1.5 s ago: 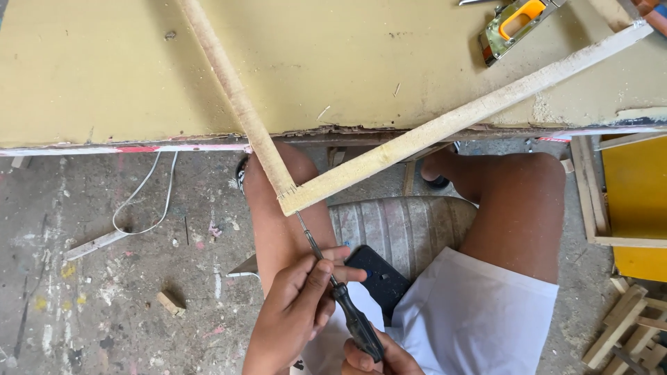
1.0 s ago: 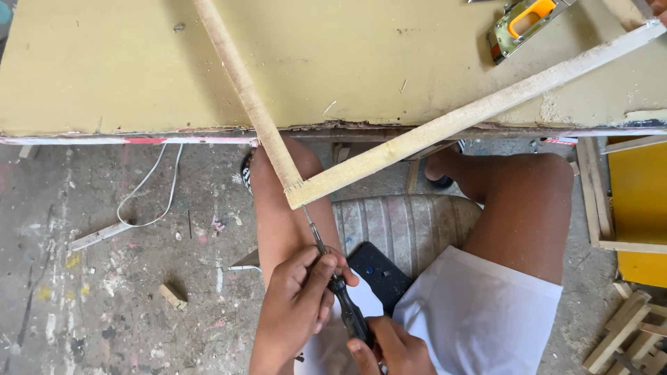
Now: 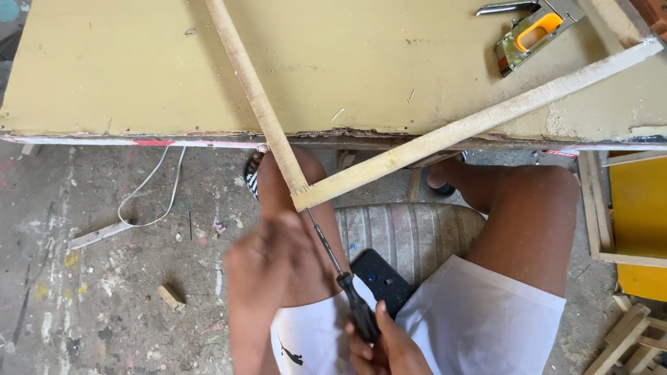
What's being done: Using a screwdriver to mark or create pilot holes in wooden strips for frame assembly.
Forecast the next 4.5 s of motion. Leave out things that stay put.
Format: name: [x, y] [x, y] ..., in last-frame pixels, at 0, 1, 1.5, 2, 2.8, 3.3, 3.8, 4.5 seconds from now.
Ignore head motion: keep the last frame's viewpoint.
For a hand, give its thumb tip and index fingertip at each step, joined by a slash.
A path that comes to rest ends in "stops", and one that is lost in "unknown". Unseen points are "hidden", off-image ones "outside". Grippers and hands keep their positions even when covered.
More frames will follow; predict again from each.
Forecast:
black-handled screwdriver: [346, 283] [383, 321] [383, 322] [379, 324] [384, 322] [394, 319] [376, 327] [387, 319]
frame of pale wooden strips: [425, 145] [465, 179] [467, 174] [467, 175] [473, 168] [470, 177] [469, 173] [459, 167]
left hand: [285, 232]/[306, 245] [310, 184]/[289, 175] [318, 184]/[306, 202] [323, 181]/[306, 164] [319, 184]/[310, 207] [325, 187]/[314, 200] [327, 191]/[314, 197] [360, 288]/[375, 283]
right hand: [378, 301]/[349, 328] [398, 345]/[391, 346] [385, 360]/[397, 346] [391, 334]/[389, 361] [405, 339]/[396, 368] [409, 361]/[419, 334] [402, 362]/[392, 370] [401, 351]/[398, 336]

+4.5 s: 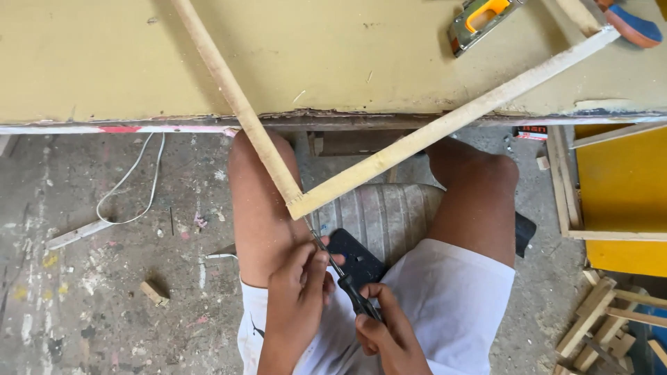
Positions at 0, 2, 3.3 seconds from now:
left hand: [317, 254]/[333, 251] [337, 293]/[354, 285] [346, 295]/[358, 296]
right hand: [361, 314]/[360, 302] [349, 324]/[352, 327] [358, 321]/[359, 315]

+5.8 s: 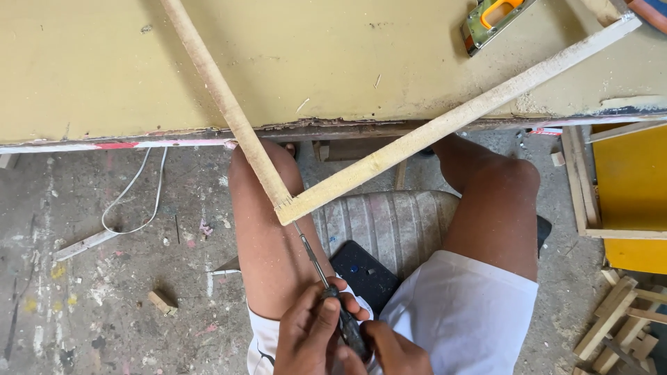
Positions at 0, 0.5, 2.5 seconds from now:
black-handled screwdriver: [331, 294] [331, 286] [321, 281]
left hand: [332, 297]/[345, 288] [343, 286]/[337, 279] [333, 274]/[342, 277]
right hand: [347, 348]/[357, 339] [349, 314]/[362, 345] [354, 305]/[349, 348]

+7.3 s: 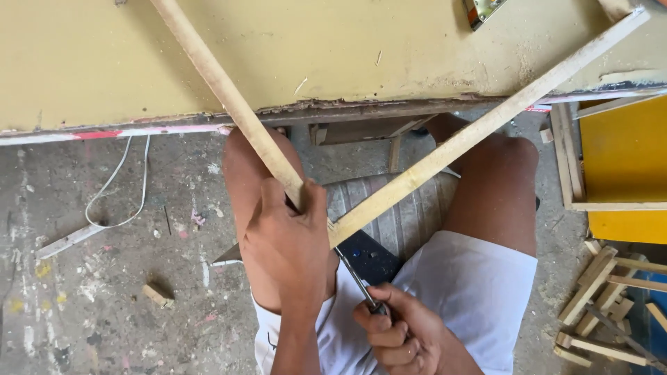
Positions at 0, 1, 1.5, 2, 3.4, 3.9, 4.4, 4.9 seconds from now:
black-handled screwdriver: [375, 307] [373, 311] [372, 318] [383, 307] [365, 299] [411, 294] [403, 289] [408, 283]
frame of pale wooden strips: [446, 153] [452, 154] [444, 158] [442, 157] [452, 136] [460, 141] [473, 126] [470, 131]
left hand: [305, 188]/[293, 214] [306, 181]/[292, 213] [352, 287]/[364, 273] [307, 194]/[294, 187] [378, 168]/[323, 213] [410, 168]/[356, 197] [414, 164]/[356, 199] [414, 172]/[355, 199]
right hand: [370, 294]/[385, 322] [356, 275]/[360, 315] [363, 301]/[364, 301] [380, 319]/[392, 310] [369, 282]/[357, 309] [407, 306]/[416, 285] [408, 283]/[420, 297] [413, 305]/[423, 288]

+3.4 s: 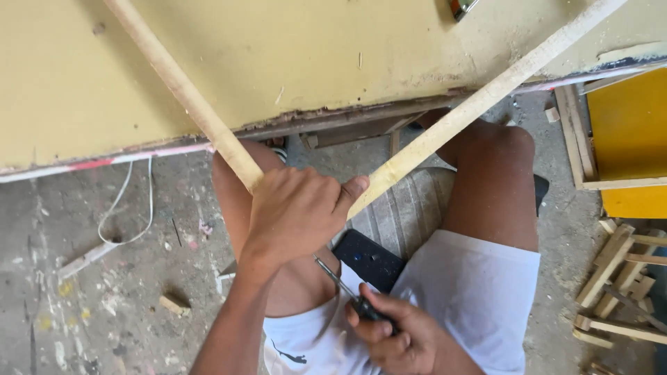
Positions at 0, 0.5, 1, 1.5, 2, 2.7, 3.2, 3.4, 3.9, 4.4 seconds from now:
black-handled screwdriver: [361, 304] [405, 298] [398, 292] [404, 286] [391, 292] [402, 285] [435, 304] [480, 318] [504, 327] [465, 295]
frame of pale wooden strips: [440, 132] [450, 135] [461, 119] [458, 124] [457, 130] [452, 135] [471, 124] [503, 108] [522, 97] [520, 89]
left hand: [362, 174]/[310, 223] [396, 170]/[345, 203] [400, 166]/[344, 206] [401, 174]/[343, 205] [399, 164]/[350, 205] [393, 169]/[360, 193] [429, 152]/[362, 193] [468, 134]/[388, 162] [478, 114]/[400, 178] [470, 121]/[428, 171]
right hand: [365, 286]/[353, 315] [402, 310]/[410, 288] [403, 285]/[416, 299] [410, 307]/[419, 289] [401, 288]/[408, 316] [408, 312]/[414, 284] [463, 351]/[478, 318] [517, 370]/[546, 329] outside/[585, 356] [524, 329]/outside

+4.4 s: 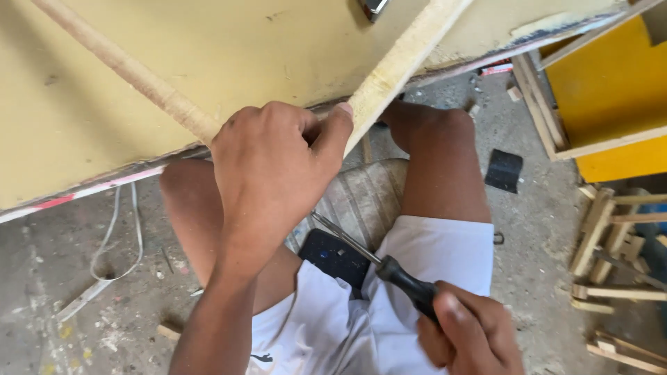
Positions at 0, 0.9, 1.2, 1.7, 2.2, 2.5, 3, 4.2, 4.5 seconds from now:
black-handled screwdriver: [389, 269] [391, 264] [393, 279] [397, 271] [407, 258] [410, 255] [405, 245] [407, 259] [412, 257]
frame of pale wooden strips: [388, 77] [421, 99] stops
left hand: [342, 111]/[326, 160] [301, 197]/[299, 191] [333, 215]/[356, 216] [364, 230]/[371, 216] [362, 228]/[369, 216] [361, 224]/[365, 210] [362, 225]/[368, 216] [365, 229]/[377, 228] [341, 220]/[337, 207]
right hand: [438, 290]/[446, 338] [415, 312]/[417, 312] [413, 320]/[421, 334] [413, 308]/[417, 315] [425, 292]/[442, 278] [431, 283]/[446, 270] [455, 264]/[440, 258] [428, 286]/[443, 277] [431, 279]/[448, 263]

